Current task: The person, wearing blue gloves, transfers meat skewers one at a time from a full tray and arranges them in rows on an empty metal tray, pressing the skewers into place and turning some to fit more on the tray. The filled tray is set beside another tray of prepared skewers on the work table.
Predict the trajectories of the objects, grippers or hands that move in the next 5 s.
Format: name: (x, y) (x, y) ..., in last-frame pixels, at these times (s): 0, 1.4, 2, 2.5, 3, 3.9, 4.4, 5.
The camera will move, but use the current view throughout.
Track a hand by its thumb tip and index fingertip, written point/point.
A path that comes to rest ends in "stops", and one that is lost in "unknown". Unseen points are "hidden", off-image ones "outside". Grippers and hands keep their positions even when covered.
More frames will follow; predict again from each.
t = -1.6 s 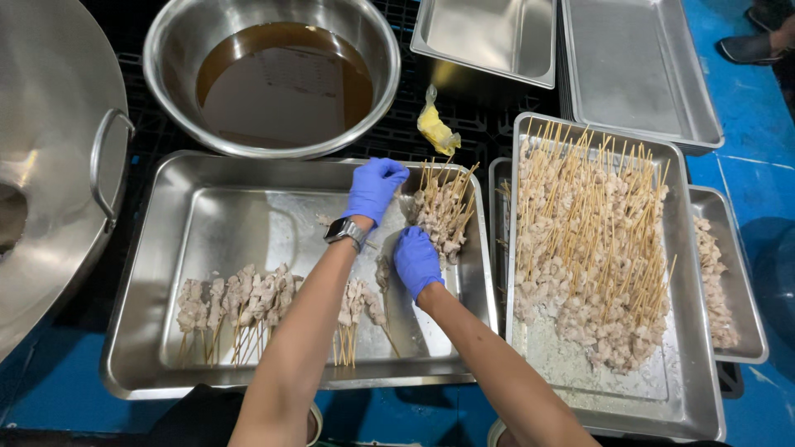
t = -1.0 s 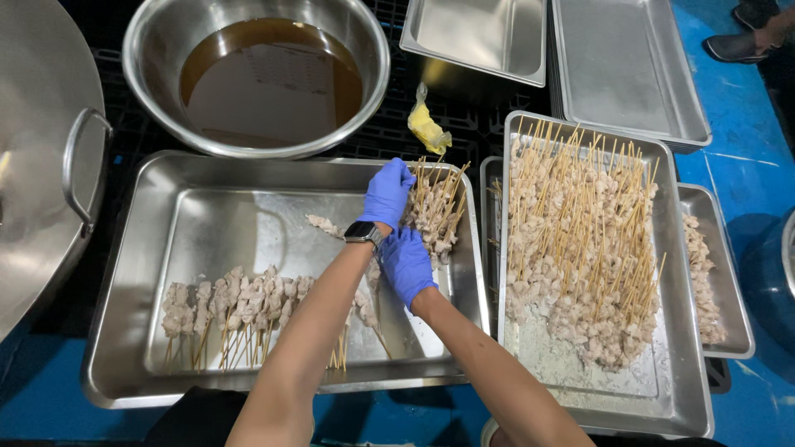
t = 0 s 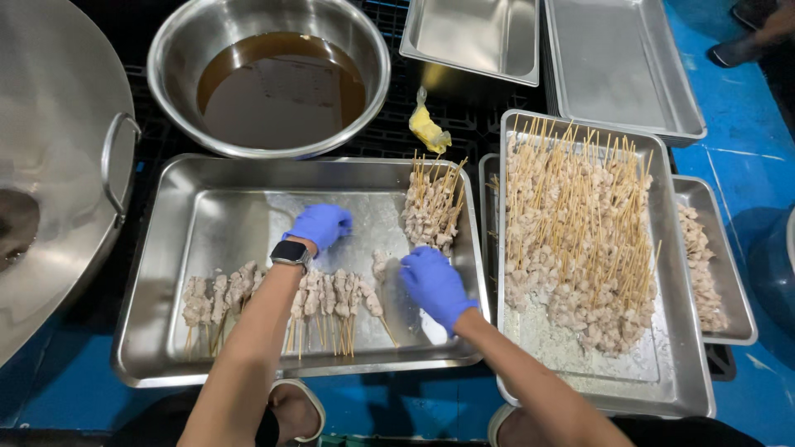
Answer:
pair of meat skewers: (378, 278) (378, 278) (378, 278) (378, 278) (378, 278) (393, 270) (442, 263) hidden
left hand: (353, 228)/(353, 225) (455, 245)/(444, 239) (398, 212)/(377, 197) (425, 222)/(423, 195) (383, 206)/(382, 195) (341, 275)/(336, 258) (385, 264)/(378, 252) (355, 256)/(348, 247)
right hand: (404, 270)/(404, 266) (523, 302)/(525, 278) (473, 310)/(473, 292) (425, 248)/(439, 232) (425, 280)/(430, 263) (416, 282)/(419, 281) (452, 253)/(457, 253) (431, 229)/(447, 218)

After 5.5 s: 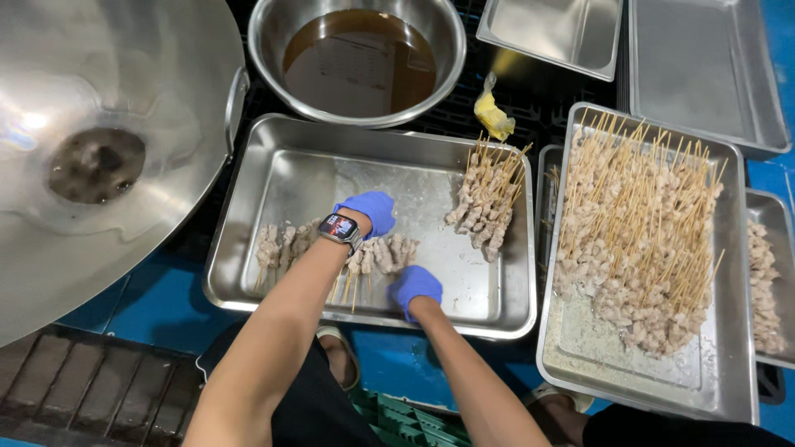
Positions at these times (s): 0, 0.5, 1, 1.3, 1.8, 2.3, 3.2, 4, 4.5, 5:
bunch of meat skewers: (395, 258) (413, 250) (461, 240) (487, 229) (495, 231) (493, 227) hidden hidden hidden hidden
bunch of meat skewers: (358, 264) (358, 264) (358, 264) (358, 264) (358, 264) (358, 264) (358, 264) (391, 242) (436, 241) (477, 271)
left hand: (394, 215)/(389, 210) (399, 211)/(394, 212) (453, 263)/(459, 218) (487, 245)/(473, 215) (486, 246)/(471, 203) (470, 233)/(469, 198) (448, 189)/(440, 177) (402, 191)/(395, 170) (420, 246)/(430, 204) (475, 278)/(467, 271)
right hand: (393, 284)/(399, 282) (428, 269)/(436, 264) (465, 250)/(476, 252) (498, 204)/(499, 205) (474, 262)/(493, 254) (477, 246)/(494, 239) (443, 255)/(455, 250) (396, 255)/(403, 258) (443, 262)/(450, 255) (509, 284)/(504, 278)

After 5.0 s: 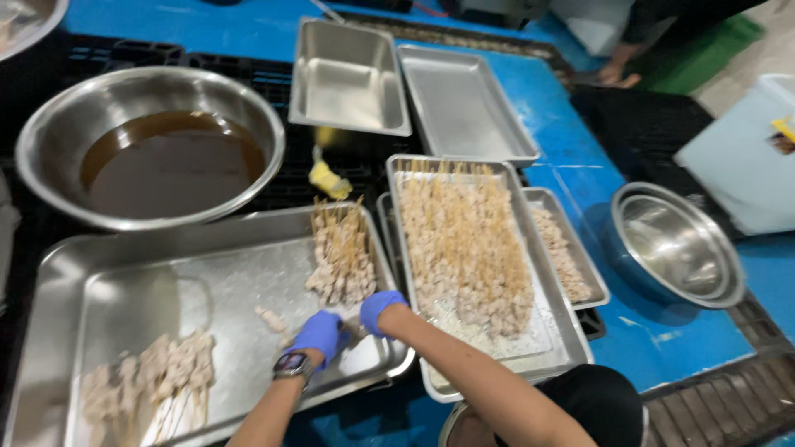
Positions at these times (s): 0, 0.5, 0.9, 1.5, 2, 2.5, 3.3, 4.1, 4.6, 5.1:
bunch of meat skewers: (352, 325) (354, 298) (356, 291) (356, 286) hidden hidden hidden hidden hidden hidden
pair of meat skewers: (272, 322) (272, 322) (272, 322) (272, 322) (272, 322) (272, 322) (287, 334) (268, 320) (275, 332) (355, 304)
left hand: (351, 332)/(343, 329) (358, 320)/(350, 310) (353, 300)/(343, 298) (349, 300)/(323, 287) (340, 299)/(322, 291) (332, 289)/(331, 275) (292, 236)/(280, 224) (200, 248)/(181, 232) (220, 251)/(206, 236) (223, 256)/(210, 238)
right hand: (384, 326)/(379, 322) (366, 285)/(370, 285) (368, 271)/(382, 247) (354, 313)/(363, 303) (348, 311)/(357, 297) (338, 311)/(342, 289) (311, 337)/(321, 324) (303, 317)/(305, 315) (304, 332)/(311, 329) (368, 276)/(379, 273)

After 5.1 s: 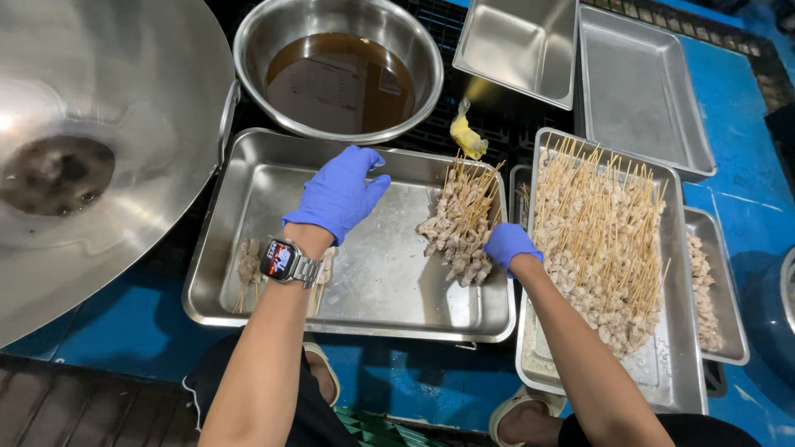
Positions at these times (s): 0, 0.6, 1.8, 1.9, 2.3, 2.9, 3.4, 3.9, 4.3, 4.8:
bunch of meat skewers: (323, 267) (315, 257) (462, 280) (473, 282) (473, 269) (472, 275) (473, 257) hidden hidden hidden
single meat skewer: hidden hidden (407, 252) (407, 252) (407, 252) (407, 252) (421, 261) (441, 253) hidden hidden
left hand: (385, 180)/(378, 160) (355, 166)/(344, 147) (453, 313)/(447, 272) (468, 309)/(463, 277) (460, 286)/(450, 274) (452, 255)/(456, 248) (416, 261)/(424, 254) (439, 255)/(435, 243) (450, 260)/(441, 245) (445, 250)/(446, 242)
right hand: (484, 242)/(494, 242) (294, 279)/(304, 282) (487, 292)/(501, 302) (498, 296)/(507, 293) (482, 258)/(500, 261) (489, 223)/(496, 208) (447, 281)/(448, 270) (462, 277)/(467, 269) (443, 298)/(443, 287) (438, 292)/(443, 284)

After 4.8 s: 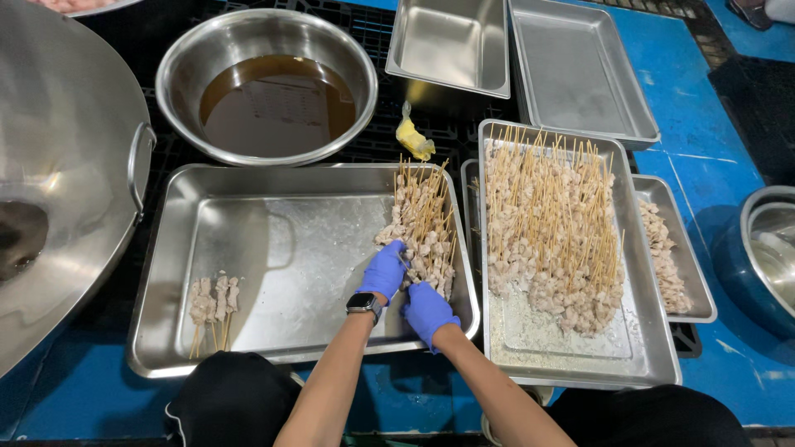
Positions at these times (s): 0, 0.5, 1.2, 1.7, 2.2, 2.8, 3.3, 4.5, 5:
small bunch of meat skewers: (214, 304) (214, 304) (214, 304) (214, 304) (220, 298) (374, 313) (437, 302) hidden hidden
left hand: (404, 255)/(405, 247) (417, 247)/(413, 248) (427, 275)/(413, 258) (321, 231)/(307, 230) (230, 316)/(236, 283) (349, 298)/(345, 302) (429, 236)/(419, 225) (415, 295)/(412, 280) (416, 293)/(394, 279)
right hand: (400, 300)/(405, 291) (412, 277)/(421, 281) (417, 298)/(431, 293) (411, 296)/(427, 300) (462, 265)/(466, 264) (509, 289)/(510, 281) (482, 287)/(484, 283) (423, 284)/(439, 276) (413, 306)/(443, 279)

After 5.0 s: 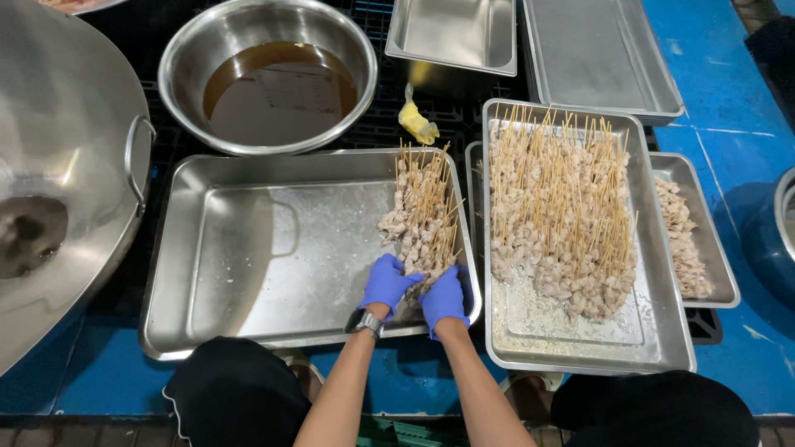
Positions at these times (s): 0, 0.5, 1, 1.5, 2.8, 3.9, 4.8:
left hand: (421, 279)/(398, 265) (419, 284)/(399, 251) (411, 266)/(396, 240) (423, 264)/(400, 227) (412, 260)/(402, 243) (441, 275)/(398, 222) (427, 273)/(407, 257)
right hand: (417, 291)/(447, 264) (422, 281)/(448, 253) (431, 291)/(452, 269) (438, 259)/(448, 239) (446, 255)/(459, 231) (447, 196)/(444, 194) (449, 238)/(450, 238)

